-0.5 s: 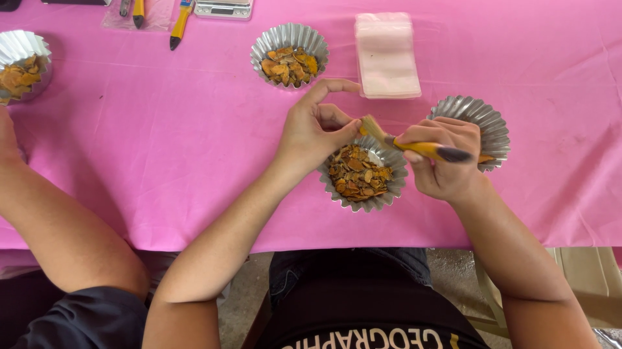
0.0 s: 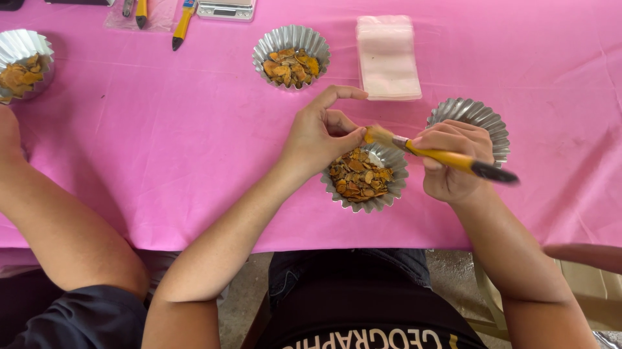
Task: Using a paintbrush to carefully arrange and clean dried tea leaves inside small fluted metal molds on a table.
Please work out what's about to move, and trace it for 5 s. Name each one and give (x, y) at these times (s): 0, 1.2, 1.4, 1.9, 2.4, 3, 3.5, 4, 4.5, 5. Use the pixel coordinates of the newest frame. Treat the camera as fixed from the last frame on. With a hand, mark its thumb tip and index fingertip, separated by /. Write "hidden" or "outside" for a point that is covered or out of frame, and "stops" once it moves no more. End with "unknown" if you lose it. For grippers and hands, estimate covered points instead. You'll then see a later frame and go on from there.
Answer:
yellow-handled paintbrush: (434, 153) (411, 150) (511, 145) outside (606, 126) (505, 132) (428, 146) (451, 166) (422, 128) (441, 151)
small dried orange slice: (369, 136) (370, 126) (370, 117) hidden hidden hidden hidden hidden hidden hidden
small dried orange slice: hidden hidden hidden hidden hidden hidden (359, 140) (361, 125) (357, 120) (367, 116)
left hand: (364, 135)/(366, 98) (363, 128)/(365, 95) (365, 116)/(369, 101) (454, 143)/(463, 150) (424, 134)/(426, 137) (365, 167)/(363, 164) (355, 138)/(359, 134) (353, 126)/(355, 122) (351, 117)/(356, 117) (361, 123)/(364, 113)
right hand: (423, 165)/(409, 141) (408, 162)/(402, 148) (498, 151)/(487, 122) (615, 163)/outside (593, 160)/(618, 132) (506, 154)/(507, 124) (423, 153)/(415, 139) (432, 173)/(417, 150) (417, 136)/(410, 123) (429, 161)/(414, 141)

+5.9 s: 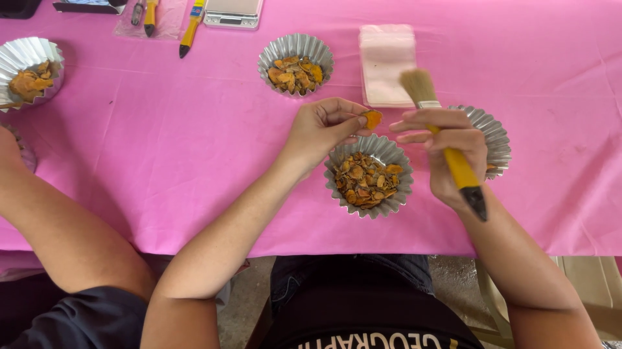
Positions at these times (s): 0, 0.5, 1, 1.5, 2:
yellow-handled paintbrush: (445, 142) (461, 138) (444, 158) (434, 164) (443, 157)
right hand: (435, 145)/(428, 141) (458, 146)/(454, 138) (459, 148)/(446, 136) (440, 186)/(428, 163) (452, 169)/(440, 165)

